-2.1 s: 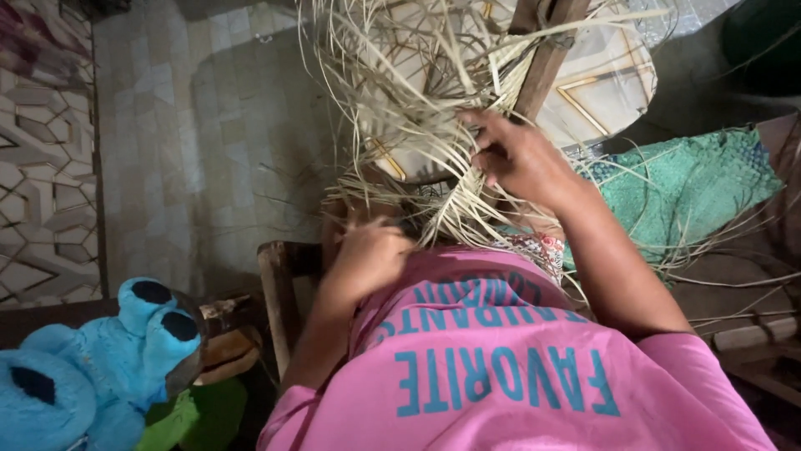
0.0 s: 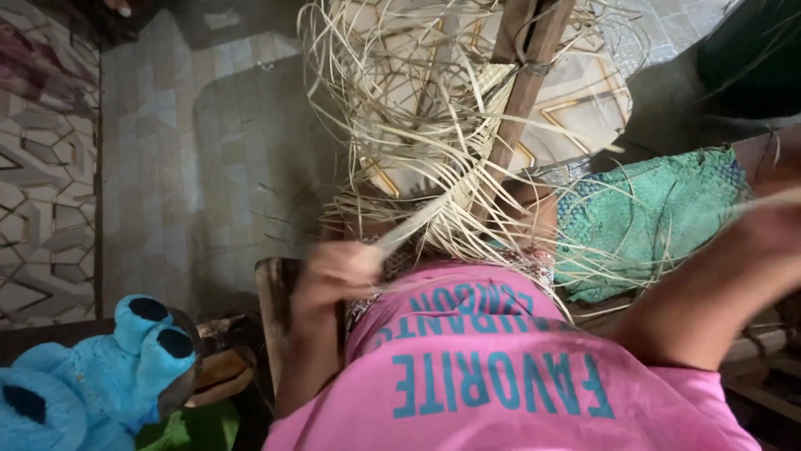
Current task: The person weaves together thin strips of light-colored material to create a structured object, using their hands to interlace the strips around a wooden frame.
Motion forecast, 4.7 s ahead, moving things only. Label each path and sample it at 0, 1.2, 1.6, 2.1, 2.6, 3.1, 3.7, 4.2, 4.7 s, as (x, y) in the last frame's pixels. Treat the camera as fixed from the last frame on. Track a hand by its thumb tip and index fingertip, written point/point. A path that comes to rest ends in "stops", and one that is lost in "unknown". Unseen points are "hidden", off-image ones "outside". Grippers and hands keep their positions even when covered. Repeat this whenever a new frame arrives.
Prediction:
partly woven bundle of pale straw strips: (468, 175) (464, 165) (456, 172) (462, 169) (449, 166) (442, 162) (450, 167) (454, 169) (459, 168)
left hand: (359, 282)/(365, 271) (454, 201)/(449, 199) (399, 239)/(400, 236) (445, 198)/(445, 185) (440, 193)/(432, 185) (444, 194)/(444, 190) (447, 195)/(448, 190) (444, 192)/(448, 186) (447, 193)/(451, 193)

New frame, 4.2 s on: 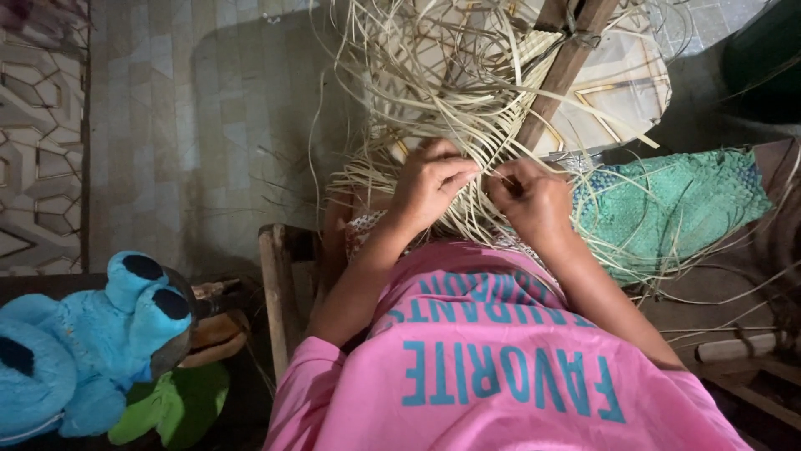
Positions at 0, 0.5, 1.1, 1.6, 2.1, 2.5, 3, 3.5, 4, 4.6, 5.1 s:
right hand: (492, 185)/(495, 173) (486, 185)/(488, 182) (541, 175)/(517, 157) (489, 208)/(490, 207) (487, 198)/(480, 186) (520, 180)/(529, 164) (486, 175)/(483, 169) (561, 217)/(562, 193) (492, 171)/(491, 174) (511, 174)/(519, 162) (475, 180)/(488, 177)

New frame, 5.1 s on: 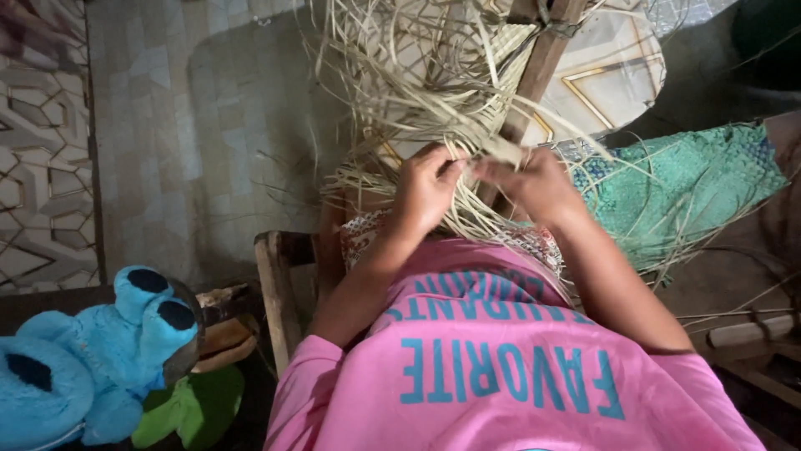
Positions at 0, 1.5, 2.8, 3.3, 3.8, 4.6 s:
left hand: (468, 165)/(467, 165) (474, 156)/(472, 150) (483, 157)/(484, 157) (484, 150)/(477, 148) (481, 151)/(484, 149) (486, 140)/(480, 137)
right hand: (466, 174)/(481, 170) (483, 173)/(497, 170) (490, 144)/(501, 158) (490, 148)/(501, 141) (496, 162)/(502, 162) (502, 134)/(520, 125)

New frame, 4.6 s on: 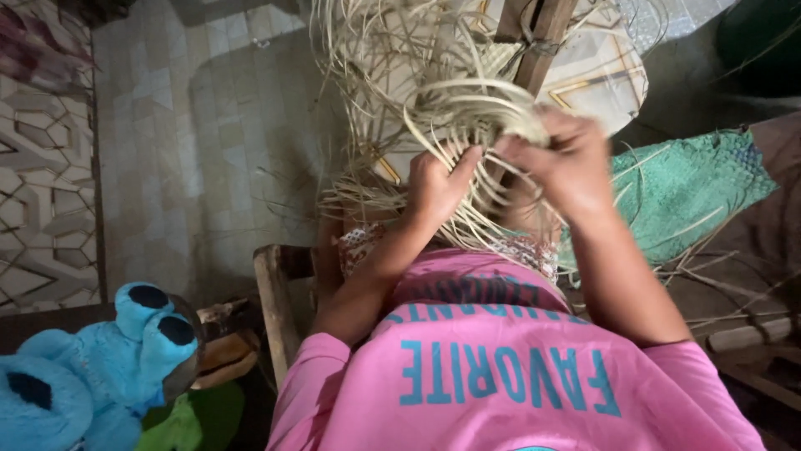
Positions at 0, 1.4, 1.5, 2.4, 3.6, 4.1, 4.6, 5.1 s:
partly woven bundle of pale straw strips: (473, 143) (477, 136) (479, 140) (479, 131) (479, 153) (476, 150) (479, 160) (466, 164)
left hand: (477, 152)/(472, 149) (482, 154)/(472, 160) (482, 152)/(473, 160) (484, 152)/(476, 137) outside (176, 13)/(182, 21) (140, 16)/(143, 8) (428, 171)/(435, 174)
right hand: (492, 146)/(508, 137) (497, 160)/(521, 179) (497, 157)/(510, 174) (497, 137)/(510, 127) (710, 139)/(717, 131) (744, 197)/(747, 204) (658, 184)/(662, 184) (483, 167)/(454, 138)

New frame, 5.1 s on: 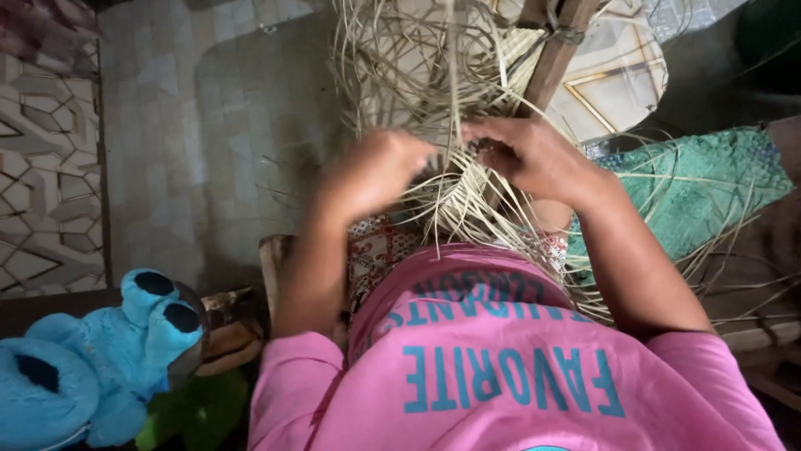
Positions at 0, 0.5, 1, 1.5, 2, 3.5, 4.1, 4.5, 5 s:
partly woven bundle of pale straw strips: (466, 157) (461, 151) (464, 151) (477, 154) (487, 147) (481, 141) (468, 149) (473, 148) (483, 145)
left hand: (427, 162)/(434, 165) (440, 188)/(447, 185) (321, 276)/(323, 277) (434, 175)/(453, 160) (461, 165)/(468, 153) (499, 203)/(509, 144) unknown
right hand: (482, 159)/(454, 130) (483, 159)/(461, 124) (478, 153)/(462, 126) (538, 146)/(523, 131) (519, 147)/(515, 135) (493, 222)/(478, 207) (495, 132)/(482, 118) (480, 107)/(473, 95) (484, 127)/(494, 126)

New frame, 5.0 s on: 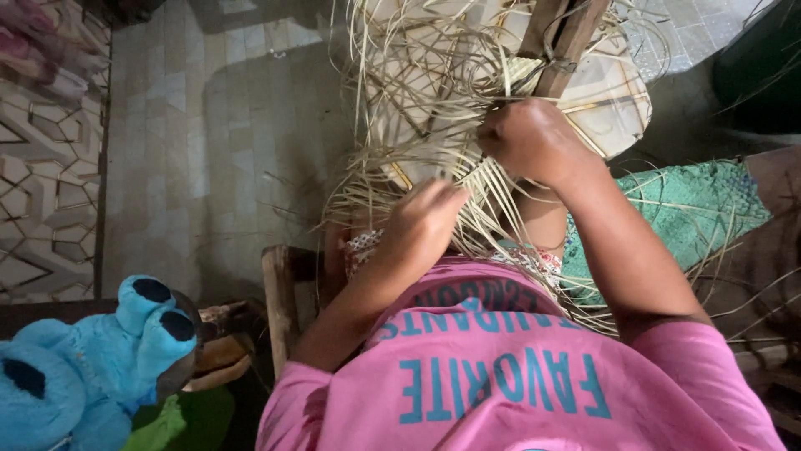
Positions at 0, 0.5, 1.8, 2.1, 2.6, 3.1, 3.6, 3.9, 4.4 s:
left hand: (460, 203)/(472, 195) (463, 190)/(460, 192) (462, 187)/(465, 180) (459, 185)/(463, 178) (440, 183)/(449, 185) (458, 187)/(460, 182) (457, 185)/(461, 178) (466, 184)/(464, 180) (458, 176)/(457, 172)
right hand: (479, 147)/(488, 147) (492, 129)/(485, 115) (487, 217)/(475, 211) (517, 210)/(520, 207) (470, 197)/(471, 198) (468, 196)/(466, 187) (471, 199)/(466, 189) (474, 206)/(467, 192) (491, 174)/(503, 152)

